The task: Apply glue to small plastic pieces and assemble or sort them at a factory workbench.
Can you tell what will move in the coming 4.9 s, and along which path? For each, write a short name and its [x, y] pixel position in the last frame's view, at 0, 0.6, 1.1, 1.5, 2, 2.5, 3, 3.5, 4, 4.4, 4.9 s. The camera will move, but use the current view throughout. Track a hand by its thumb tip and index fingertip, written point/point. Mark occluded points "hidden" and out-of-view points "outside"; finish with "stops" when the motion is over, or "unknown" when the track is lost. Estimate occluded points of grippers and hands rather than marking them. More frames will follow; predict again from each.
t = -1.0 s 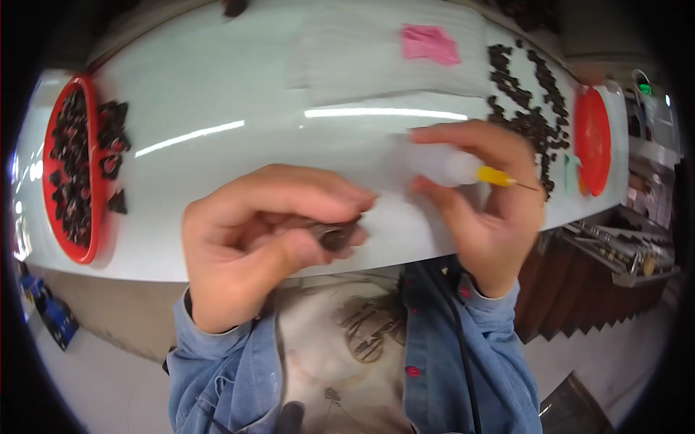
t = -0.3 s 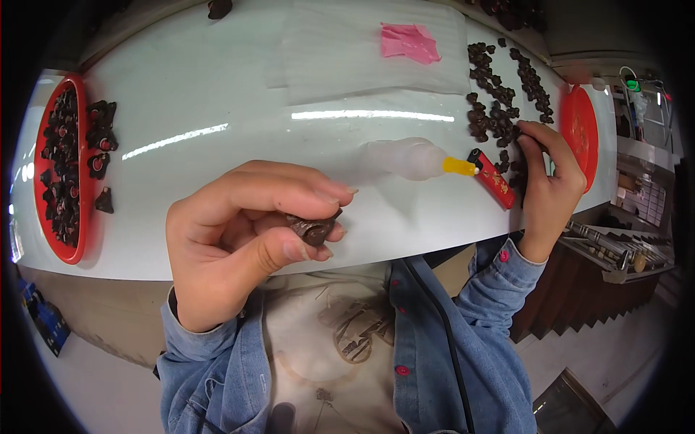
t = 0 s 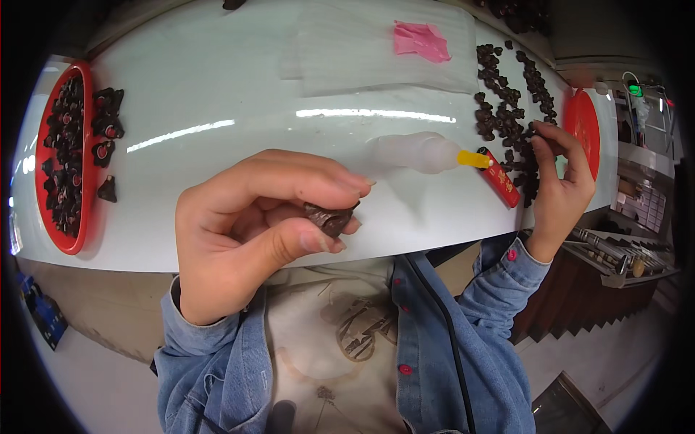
dark brown cone-shaped plastic piece: [329, 219] [351, 242] [348, 244] [357, 245] [362, 262] [332, 308] hidden hidden hidden hidden hidden
bunch of dark brown and pink plastic pieces: [108, 124] [108, 124] [108, 124] [108, 124] [108, 124] [108, 124] [108, 124] [108, 124] [77, 129] [118, 92] hidden
left hand: [341, 236]/[329, 186] [344, 254]/[349, 208] [346, 261]/[347, 216] [339, 238]/[350, 214] [333, 234]/[356, 233] [313, 325]/[314, 302] [60, 180]/[53, 157] [92, 228]/[83, 203] [166, 144]/[128, 86] [164, 59]/[151, 22] [235, 27]/outside
right hand: [539, 140]/[545, 130] [473, 252]/[499, 243] [381, 251]/[381, 253] [381, 236]/[382, 236] [388, 234]/[385, 238] [362, 324]/[399, 268] [406, 249]/[420, 225] [405, 248]/[420, 228] [393, 242]/[412, 230] [396, 235]/[412, 228] [393, 233]/[411, 228]

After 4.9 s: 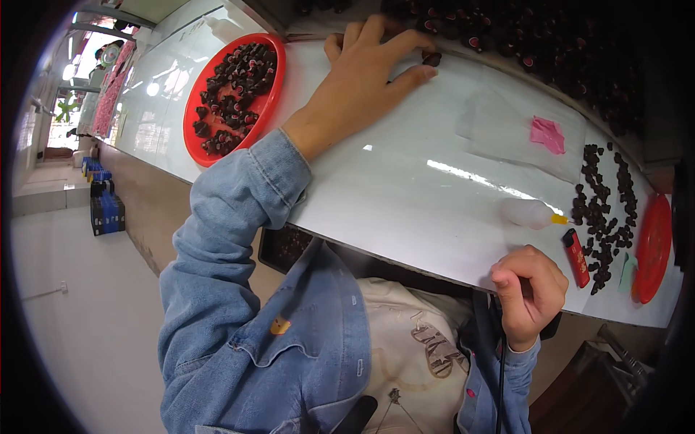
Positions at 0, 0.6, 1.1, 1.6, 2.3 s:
left hand: [426, 80]/[428, 55] [421, 69]/[418, 56] [373, 68]/[361, 59] [320, 92]/[310, 75] [269, 124]/[267, 117]

